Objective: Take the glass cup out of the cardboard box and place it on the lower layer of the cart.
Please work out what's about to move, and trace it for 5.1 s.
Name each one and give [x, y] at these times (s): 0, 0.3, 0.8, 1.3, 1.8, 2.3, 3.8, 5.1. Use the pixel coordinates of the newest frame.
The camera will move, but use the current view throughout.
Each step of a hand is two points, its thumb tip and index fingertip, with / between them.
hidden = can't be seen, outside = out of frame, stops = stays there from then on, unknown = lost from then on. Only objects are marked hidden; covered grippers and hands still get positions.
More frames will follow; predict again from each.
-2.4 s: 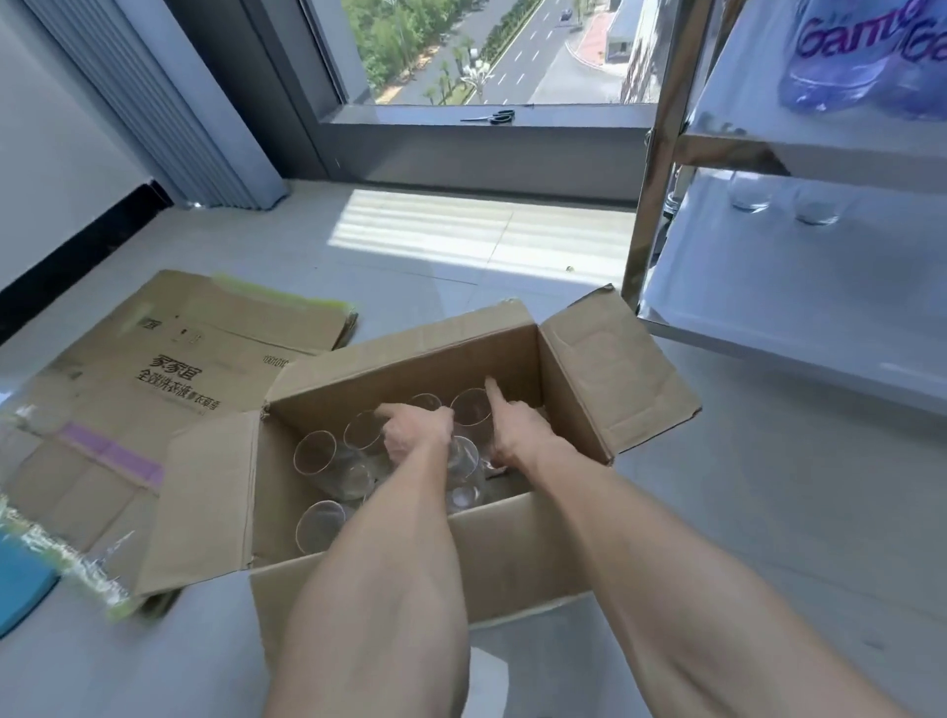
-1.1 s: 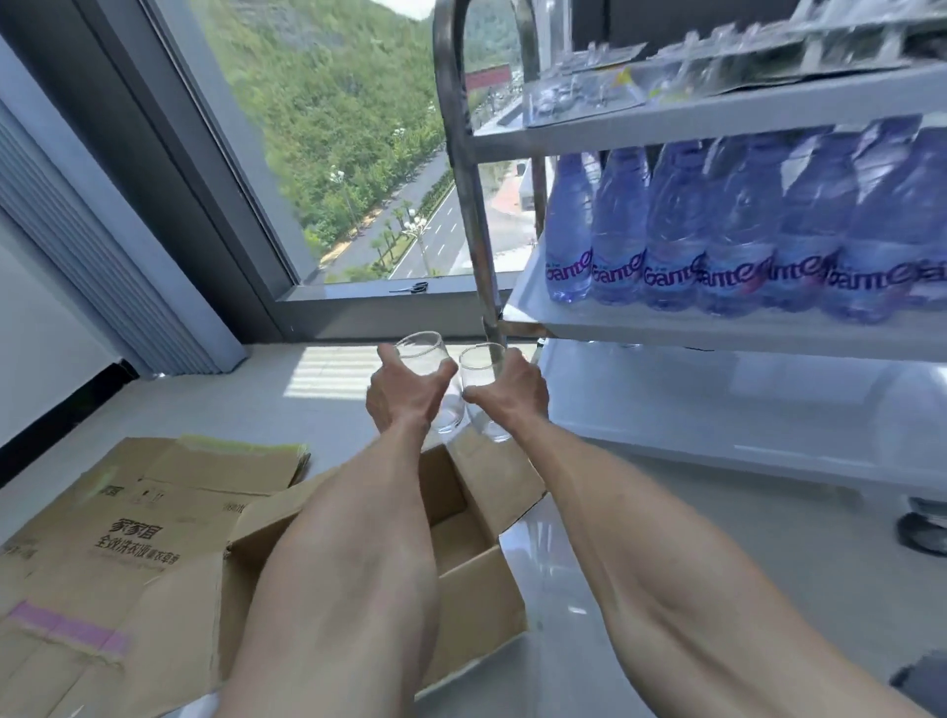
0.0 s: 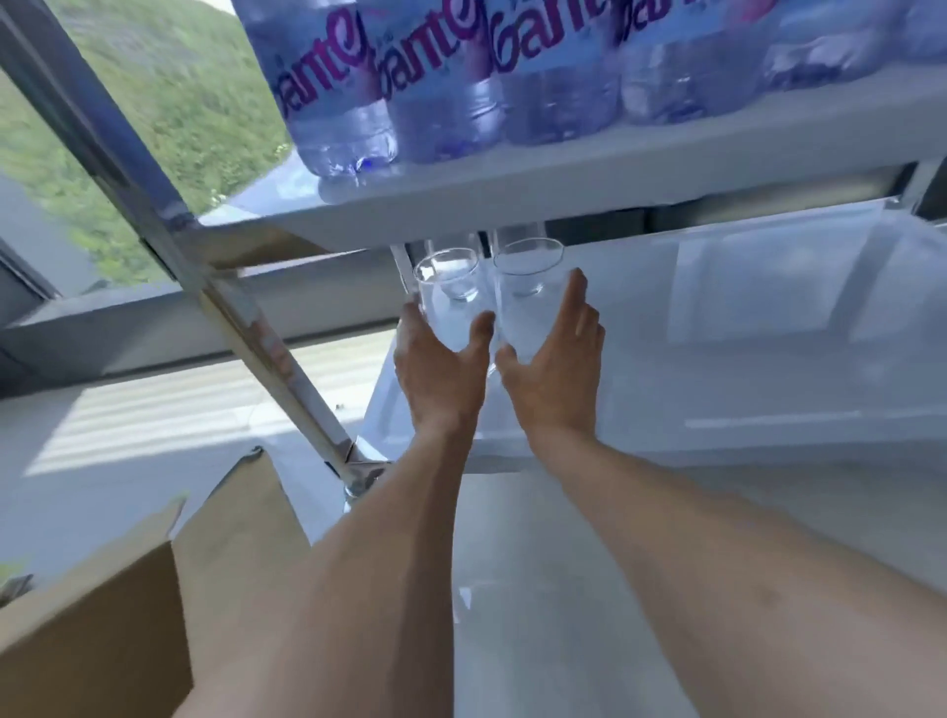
clear glass cup: [456, 301] [452, 300] [455, 281] [456, 276] [455, 271] [460, 302] stops
clear glass cup: [531, 292] [530, 274] [532, 269] [521, 266] [518, 264] [519, 295] stops
clear glass cup: hidden hidden hidden hidden hidden hidden outside [125, 479]
clear glass cup: hidden hidden hidden hidden hidden hidden outside [293, 350]
left hand: [485, 309]/[420, 292] [483, 332]/[419, 308] [475, 311]/[426, 303] [472, 317]/[431, 304] [464, 320]/[439, 320] [469, 340]/[441, 311] outside [189, 411]/[91, 462]
right hand: [505, 334]/[580, 273] [503, 315]/[569, 269] [524, 324]/[584, 294] [529, 321]/[560, 314] [528, 329]/[535, 306] [532, 351]/[536, 333] outside [163, 394]/[347, 333]

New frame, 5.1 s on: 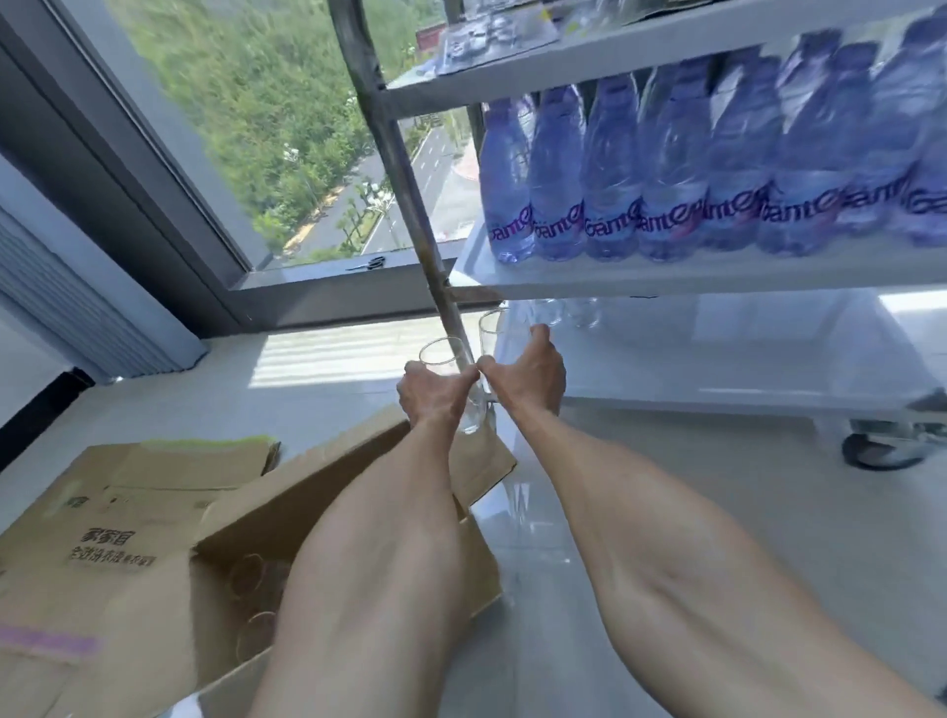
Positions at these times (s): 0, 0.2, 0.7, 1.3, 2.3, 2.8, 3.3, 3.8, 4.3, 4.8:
clear glass cup: [451, 379] [514, 382] [532, 339] [532, 325] [537, 313] [540, 323] stops
clear glass cup: [503, 342] [573, 333] [598, 328] [587, 316] [584, 308] [583, 324] stops
clear glass cup: [260, 580] [260, 580] [260, 580] [260, 580] [260, 580] [260, 580] [260, 580] [272, 588] [287, 560] [360, 441]
clear glass cup: hidden [322, 600] [322, 600] [322, 600] [322, 600] [322, 600] [322, 600] [322, 600] [352, 571] [408, 428]
left hand: [473, 360]/[428, 373] [532, 368]/[495, 366] [552, 334]/[516, 333] [550, 350]/[509, 329] [545, 344]/[523, 331] [498, 363]/[507, 357] [349, 485]/[350, 486] [273, 564]/[236, 558] [301, 557]/[248, 556] [380, 425]/[332, 426]
right hand: [476, 354]/[522, 337] [552, 353]/[597, 331] [581, 343]/[618, 327] [573, 341]/[614, 319] [575, 341]/[611, 315] [526, 376]/[536, 362] [399, 424]/[396, 420] [359, 598]/[341, 543] [335, 598]/[354, 558] [369, 424]/[412, 430]

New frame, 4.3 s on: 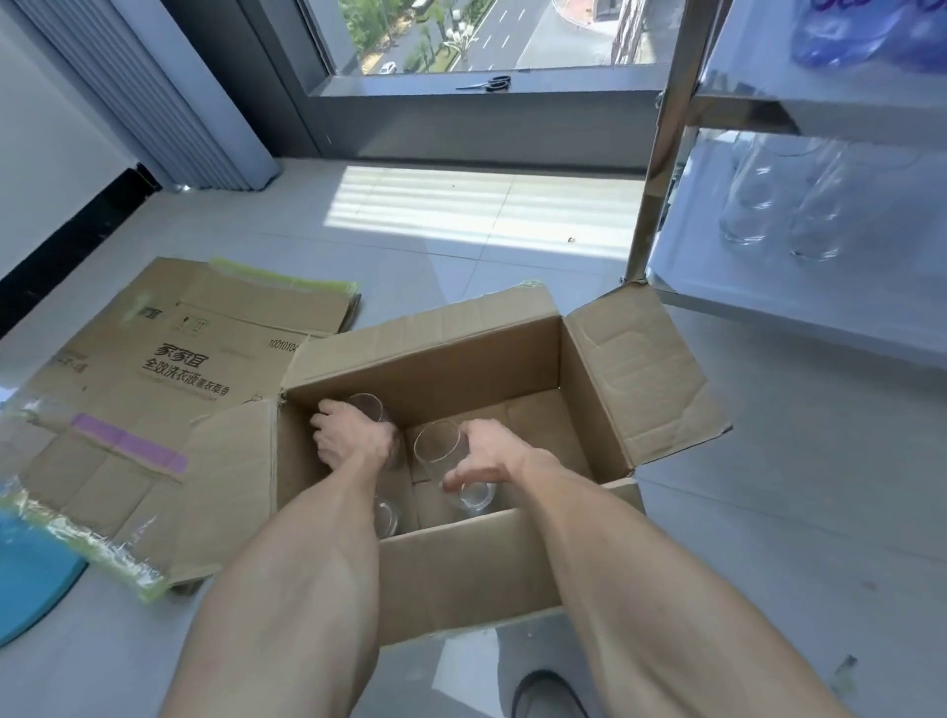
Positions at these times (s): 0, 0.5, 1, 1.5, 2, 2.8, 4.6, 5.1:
clear glass cup: [373, 429] [497, 316] [732, 243] [752, 219] stops
clear glass cup: [454, 465] [601, 315] [874, 246] [869, 229] [845, 236] [836, 242] stops
clear glass cup: [383, 517] [383, 517] [383, 517] [383, 517] [383, 517] [383, 517] [531, 378] [918, 258]
left hand: [393, 433]/[335, 419] [542, 300]/[471, 288] [798, 245]/[714, 210] [798, 228]/[734, 200] [765, 261]/[718, 216] [705, 273]/[713, 276] unknown
right hand: [438, 492]/[454, 449] [557, 297]/[598, 318] [825, 259]/[900, 251] [830, 235]/[898, 231] [813, 287]/[867, 268] [807, 303]/[838, 287] [518, 416]/[538, 356] [780, 284]/[846, 257]

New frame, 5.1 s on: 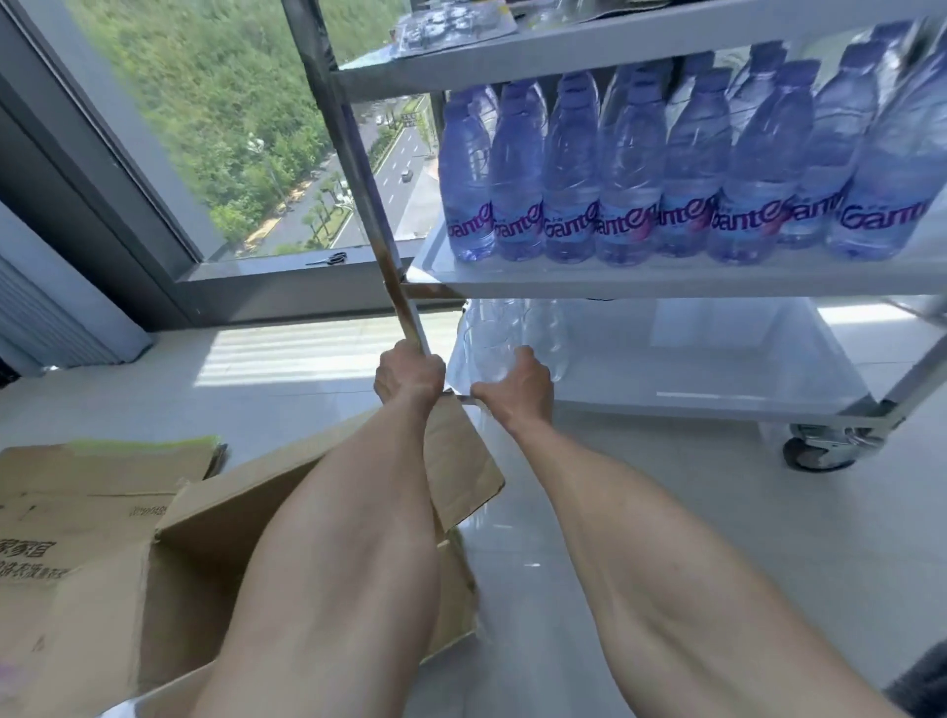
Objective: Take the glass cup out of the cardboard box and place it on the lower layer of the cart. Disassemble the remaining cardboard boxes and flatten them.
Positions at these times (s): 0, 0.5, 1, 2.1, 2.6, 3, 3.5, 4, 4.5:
clear glass cup: [507, 364] [615, 335] [603, 335] [582, 340] [568, 350] stops
left hand: [420, 361]/[418, 366] [545, 374]/[470, 357] [556, 369]/[475, 346] [529, 369]/[473, 360] [507, 395]/[472, 370] [523, 414]/[516, 397] [331, 478]/[348, 469] [241, 633]/[254, 634] [275, 564]/[293, 569]
right hand: [464, 387]/[505, 363] [593, 362]/[631, 339] [582, 358]/[623, 337] [563, 372]/[603, 342] [575, 405]/[586, 385] [555, 433]/[563, 432] [410, 541]/[436, 521] [364, 565]/[360, 550] [370, 514]/[367, 527]

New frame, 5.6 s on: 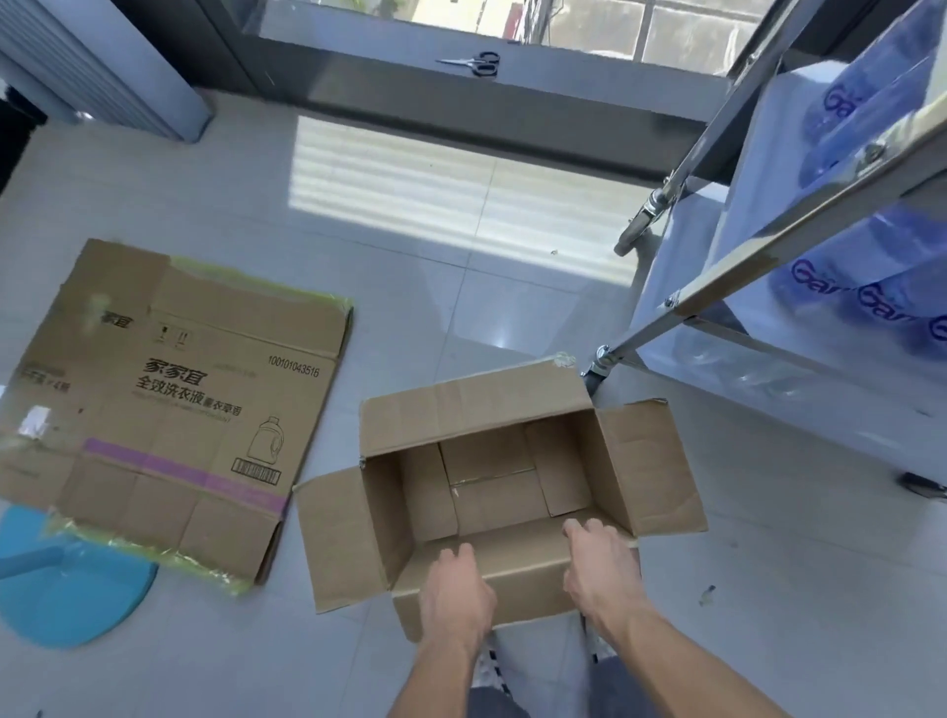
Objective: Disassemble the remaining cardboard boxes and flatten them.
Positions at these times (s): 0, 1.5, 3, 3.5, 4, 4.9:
open cardboard box: [491, 489] [333, 272] hidden hidden [340, 260] [335, 225]
black-handled scissors: [475, 64] [475, 64] [475, 64] [457, 60] [437, 55] [330, 244]
left hand: [466, 577]/[470, 556] [300, 278]/[323, 283] unknown
right hand: [590, 561]/[569, 532] [398, 252]/[395, 247] unknown

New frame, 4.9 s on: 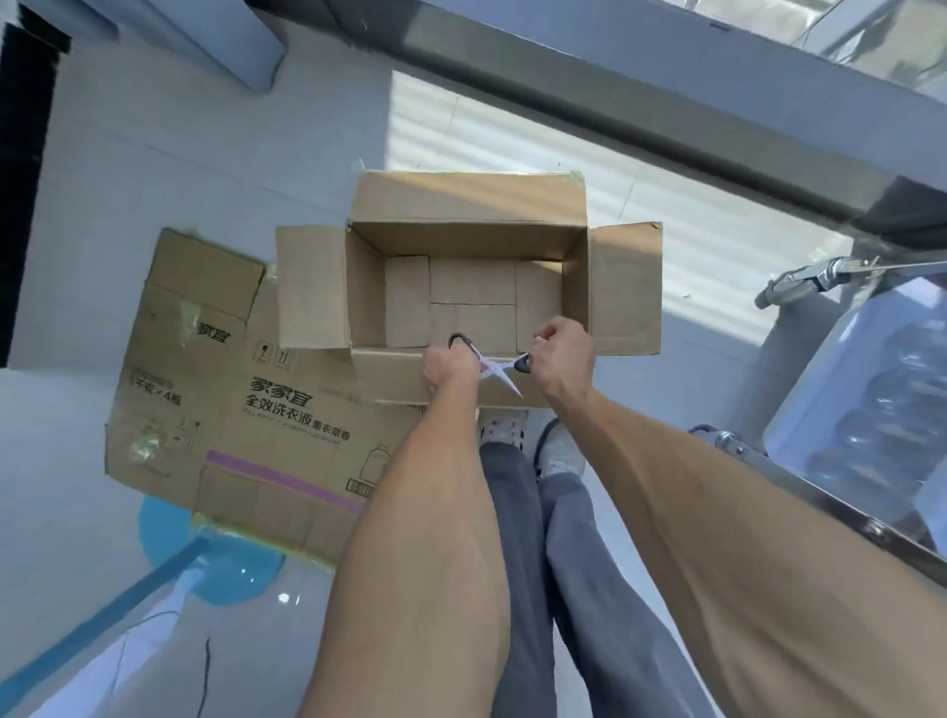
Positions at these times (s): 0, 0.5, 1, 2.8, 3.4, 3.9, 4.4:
open cardboard box: [468, 289] [472, 300] [469, 296] [476, 370] [483, 358] [457, 395] [468, 392]
black-handled scissors: [490, 363] [491, 384] [541, 367] [438, 356] hidden hidden [480, 436]
left hand: [462, 343]/[464, 351] [482, 353]/[489, 366] [489, 374]/[483, 357] unknown
right hand: [541, 343]/[532, 338] [507, 418]/[507, 429] [549, 386]/[547, 399] [458, 367]/[464, 379] unknown

